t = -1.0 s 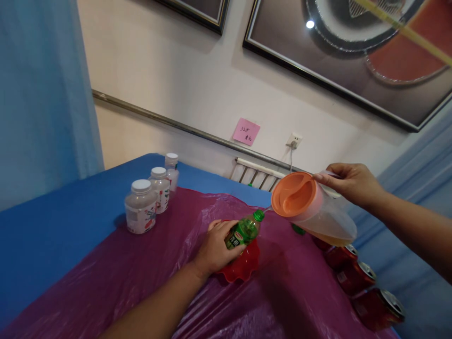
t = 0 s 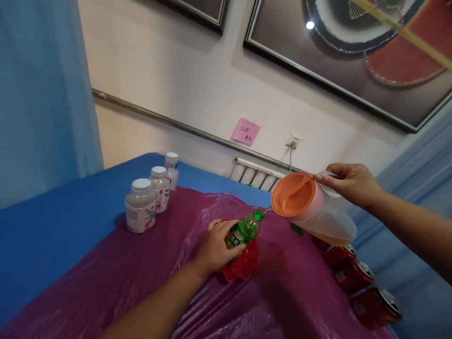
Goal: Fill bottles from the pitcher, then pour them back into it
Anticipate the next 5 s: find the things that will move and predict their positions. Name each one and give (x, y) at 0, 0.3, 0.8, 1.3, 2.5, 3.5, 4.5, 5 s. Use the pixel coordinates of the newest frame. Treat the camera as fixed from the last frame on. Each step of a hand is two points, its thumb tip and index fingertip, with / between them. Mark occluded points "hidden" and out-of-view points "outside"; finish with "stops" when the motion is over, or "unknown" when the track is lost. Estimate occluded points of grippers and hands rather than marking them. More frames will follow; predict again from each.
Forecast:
clear pitcher with orange lid: (315, 209) (315, 209) (315, 209) (315, 210) (314, 210) (310, 212) (288, 222) (282, 220)
green plastic bottle: (244, 232) (244, 232) (244, 232) (244, 232) (244, 232) (244, 233) (241, 227) (241, 218)
left hand: (241, 246)/(242, 224) (242, 246)/(242, 224) (242, 246)/(242, 224) (242, 246)/(242, 225) (242, 246)/(242, 225) (242, 246)/(243, 225) (240, 236)/(237, 217) (236, 227)/(227, 207)
right hand: (312, 178)/(331, 187) (312, 177)/(330, 187) (311, 177)/(330, 187) (313, 178)/(330, 188) (309, 177)/(328, 188) (304, 182)/(324, 191) (316, 205)/(319, 220) (312, 213)/(308, 225)

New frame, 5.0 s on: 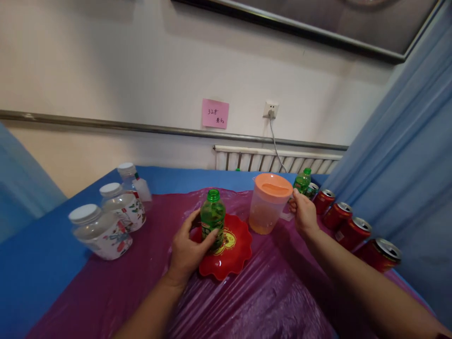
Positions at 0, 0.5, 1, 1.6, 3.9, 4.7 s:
green plastic bottle: (213, 220) (211, 220) (220, 226) (323, 208) (313, 202) (313, 202)
clear bottle with white printed label: (103, 235) (103, 235) (103, 235) (103, 235) (215, 262) (218, 241)
white bottle cap: (83, 214) (83, 214) (83, 214) hidden (256, 226) (256, 231)
left hand: (215, 229)/(201, 210) (213, 229)/(197, 210) (217, 241)/(205, 213) (218, 232)/(214, 219) (208, 230)/(209, 222) (220, 254)/(224, 224)
right hand: (295, 189)/(295, 202) (280, 227)/(283, 215) (216, 251)/(220, 220) (312, 215)/(324, 207) (253, 225)/(246, 217) (250, 236)/(250, 221)

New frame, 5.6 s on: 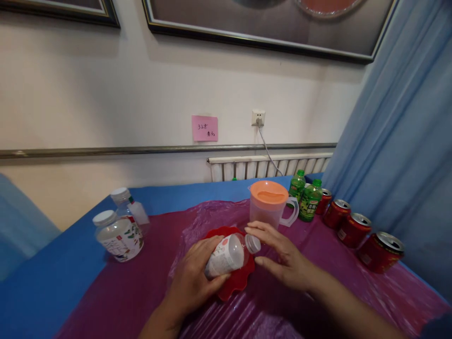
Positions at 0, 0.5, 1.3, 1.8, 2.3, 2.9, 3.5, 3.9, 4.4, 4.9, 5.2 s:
clear pitcher with orange lid: (268, 204) (268, 204) (268, 204) (268, 204) (268, 204) (266, 213) (270, 218) (260, 220) (257, 212) (256, 210) (257, 208)
clear bottle with white printed label: (227, 255) (226, 255) (146, 242) (153, 241) (212, 240) (215, 243) (215, 241) (219, 243) (221, 246) stops
white bottle cap: (254, 244) (259, 241) hidden hidden (164, 265) stops
left hand: (223, 272)/(224, 240) (221, 273)/(223, 241) (160, 252)/(142, 243) (164, 248)/(151, 242) (219, 253)/(206, 233) (219, 254)/(206, 232) (220, 257)/(210, 233) (224, 261)/(213, 234) (228, 266)/(219, 236) stops
right hand: (257, 258)/(245, 231) (257, 253)/(252, 233) (178, 269)/(180, 261) (182, 258)/(179, 253) (303, 257)/(302, 246) (290, 204)/(289, 215) (289, 182)/(301, 197) (266, 185)/(288, 193) (252, 183)/(279, 184) (249, 184)/(275, 182) (251, 182)/(278, 181)

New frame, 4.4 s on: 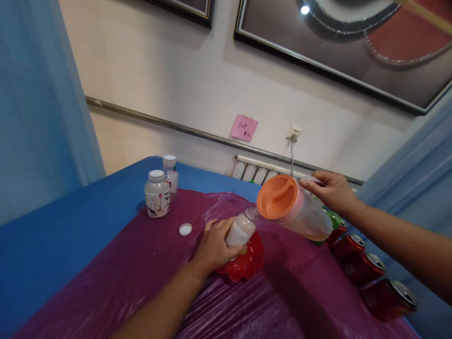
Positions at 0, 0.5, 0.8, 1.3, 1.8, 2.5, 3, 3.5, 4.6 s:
clear pitcher with orange lid: (295, 207) (296, 204) (297, 204) (302, 203) (303, 204) (305, 203) stops
right hand: (298, 182)/(318, 192) (297, 182)/(316, 189) (299, 181)/(318, 188) (304, 180)/(322, 187) (305, 180)/(326, 187) (306, 177)/(328, 185) stops

